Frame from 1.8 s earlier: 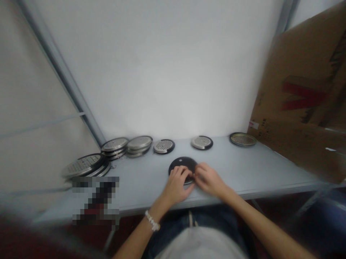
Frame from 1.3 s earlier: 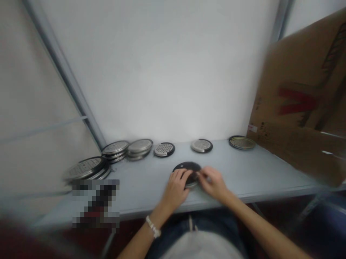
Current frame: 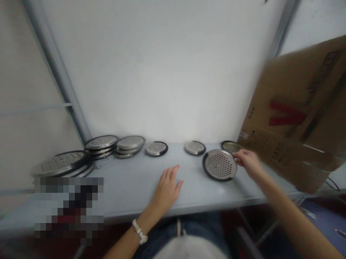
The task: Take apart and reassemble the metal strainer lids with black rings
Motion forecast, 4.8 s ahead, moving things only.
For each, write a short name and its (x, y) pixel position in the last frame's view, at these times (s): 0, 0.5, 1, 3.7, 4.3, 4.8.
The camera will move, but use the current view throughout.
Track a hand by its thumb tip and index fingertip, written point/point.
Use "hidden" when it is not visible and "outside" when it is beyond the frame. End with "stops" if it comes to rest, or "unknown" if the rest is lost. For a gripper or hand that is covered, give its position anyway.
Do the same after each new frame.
large perforated metal lid with black casing: (220, 165) (254, 167) stops
olive tin tray with blue patterned underside: (232, 147) (232, 147) (232, 147) (223, 144) (203, 159) (181, 169)
thin perforated metal disc: hidden hidden hidden hidden (203, 159) (181, 170)
black round plastic casing: (231, 147) (231, 147) (231, 147) (223, 145) (203, 159) (182, 169)
left hand: (181, 181)/(180, 166) (181, 182)/(181, 168) (181, 182)/(181, 169) (179, 183)/(182, 172) (179, 178)/(178, 167) (182, 183)/(182, 181)
right hand: (233, 153)/(241, 158) (277, 168)/(276, 174) (241, 153)/(243, 150) (225, 139)/(226, 139) (209, 160)/(209, 159) (190, 168)/(191, 164)

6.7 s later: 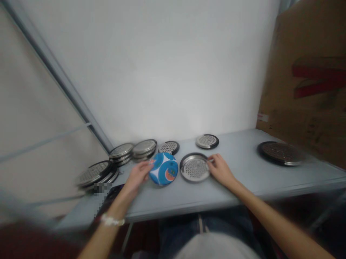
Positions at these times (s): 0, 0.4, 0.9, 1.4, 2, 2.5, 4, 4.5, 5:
olive tin tray with blue patterned underside: (163, 169) (160, 152) (192, 174) (173, 187) (185, 179) (187, 182) (184, 184) stops
thin perforated metal disc: hidden (158, 168) (158, 168) (158, 168) (158, 168) (158, 168) (147, 179) (155, 184) (155, 184)
silver perforated strainer lid: (195, 168) (195, 168) (200, 167) (205, 166) (212, 166) (241, 167) (231, 167) stops
black round plastic casing: (194, 165) (194, 165) (195, 160) (200, 159) stops
left hand: (155, 165)/(154, 165) (162, 165)/(160, 166) (179, 187)/(181, 191) (158, 199)/(162, 202) (191, 193)/(191, 188) (182, 193)/(183, 193) (141, 172)/(140, 171) (150, 163)/(150, 162) (158, 165)/(158, 165)
right hand: (209, 162)/(207, 162) (208, 162)/(207, 162) (207, 164)/(205, 164) (219, 162)/(214, 161) (223, 159)/(219, 158) (253, 159)/(245, 157) (206, 183)/(199, 176) (205, 188)/(196, 182) (202, 195)/(199, 192)

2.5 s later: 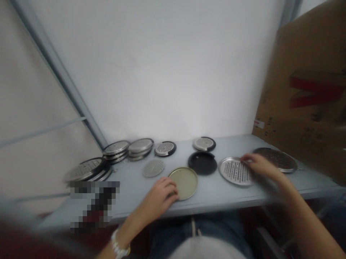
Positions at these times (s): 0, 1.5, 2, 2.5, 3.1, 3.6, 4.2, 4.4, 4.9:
olive tin tray with blue patterned underside: (182, 183) (180, 186) (180, 186) (180, 186) (180, 186) (187, 190) (187, 190) (187, 190) (188, 194)
thin perforated metal disc: (153, 168) (142, 178) (149, 184) (149, 184) (149, 184) (147, 189) (148, 197) (147, 198) (189, 182)
silver perforated strainer lid: (236, 171) (226, 171) stops
left hand: (177, 195)/(177, 195) (135, 171)/(134, 170) (145, 163)/(145, 162) (153, 165)/(153, 164) (156, 168)/(156, 167) (148, 203)/(153, 181) (144, 219)/(153, 184) (143, 216)/(152, 184) (189, 205)/(192, 168)
right hand: (249, 164)/(240, 162) (202, 185)/(195, 179) (200, 191)/(192, 185) (197, 198)/(194, 194) (207, 196)/(196, 192) (208, 186)/(198, 182) (205, 185)/(199, 183) (204, 184)/(199, 183) (203, 183)/(198, 184)

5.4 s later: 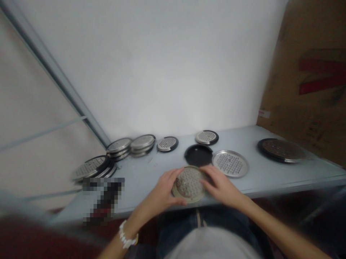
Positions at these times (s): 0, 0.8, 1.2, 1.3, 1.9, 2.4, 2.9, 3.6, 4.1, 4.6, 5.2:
olive tin tray with blue patterned underside: (190, 185) (188, 183) (188, 183) (188, 183) (189, 183) (191, 187) (189, 187) (191, 188) (190, 189) (190, 193) (190, 194)
silver perforated strainer lid: (230, 163) (230, 163) (230, 163) (230, 163) (230, 163) (232, 163) (217, 163) (219, 164) (194, 187) stops
left hand: (189, 207)/(186, 171) (185, 202)/(183, 191) (185, 202)/(182, 191) (185, 202)/(182, 191) (185, 201)/(181, 191) (187, 207)/(182, 192) (186, 202)/(179, 185) (186, 206)/(180, 198) (187, 207)/(178, 183) (189, 208)/(181, 186) (187, 209)/(180, 188)
right hand: (202, 181)/(198, 172) (199, 187)/(195, 179) (200, 186)/(194, 179) (200, 187)/(194, 179) (217, 169)/(213, 161) (246, 160)/(244, 156) (233, 157)/(230, 154) (231, 150)/(228, 148) (196, 178)/(189, 170) (193, 208)/(184, 195) (200, 207)/(196, 173)

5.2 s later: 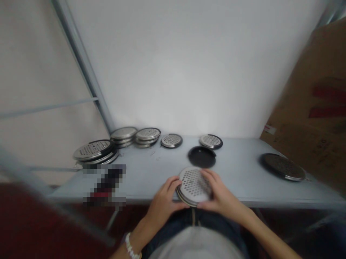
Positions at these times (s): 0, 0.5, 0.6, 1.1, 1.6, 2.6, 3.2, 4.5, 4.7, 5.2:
silver perforated strainer lid: (195, 186) (195, 186) (195, 186) (194, 185) (195, 185) (194, 186) (184, 176) stops
small metal clip: hidden hidden hidden hidden hidden hidden hidden (183, 164) (189, 165) (196, 163)
left hand: (185, 206)/(182, 184) (185, 203)/(183, 185) (185, 204)/(183, 186) (185, 202)/(184, 186) (189, 207)/(183, 181) (186, 202)/(185, 185) (152, 153)/(153, 152) (180, 168)/(185, 167) (192, 169)/(193, 169) (173, 160)/(174, 156)
right hand: (199, 206)/(199, 172) (197, 211)/(197, 176) (199, 209)/(196, 176) (201, 201)/(195, 177) (198, 212)/(198, 175) (198, 202)/(194, 180) (184, 187)/(186, 170) (187, 175)/(184, 164) (191, 169)/(188, 166) (198, 165)/(195, 164)

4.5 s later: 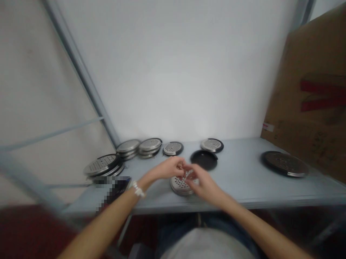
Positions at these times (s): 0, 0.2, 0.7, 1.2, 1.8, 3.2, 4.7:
small metal clip: (183, 170) (189, 171) (196, 168) (201, 168) (189, 180) (194, 197) (195, 199)
left hand: (181, 174)/(186, 173) (191, 175)/(193, 174) (175, 168)/(176, 164) (162, 169)/(159, 169) (189, 183)/(186, 185) (194, 203)/(197, 199) (195, 201)/(196, 196)
right hand: (188, 180)/(183, 170) (191, 174)/(188, 171) (198, 170)/(195, 169) (205, 169)/(200, 170) (191, 179)/(188, 181) (193, 198)/(194, 201) (195, 194)/(195, 203)

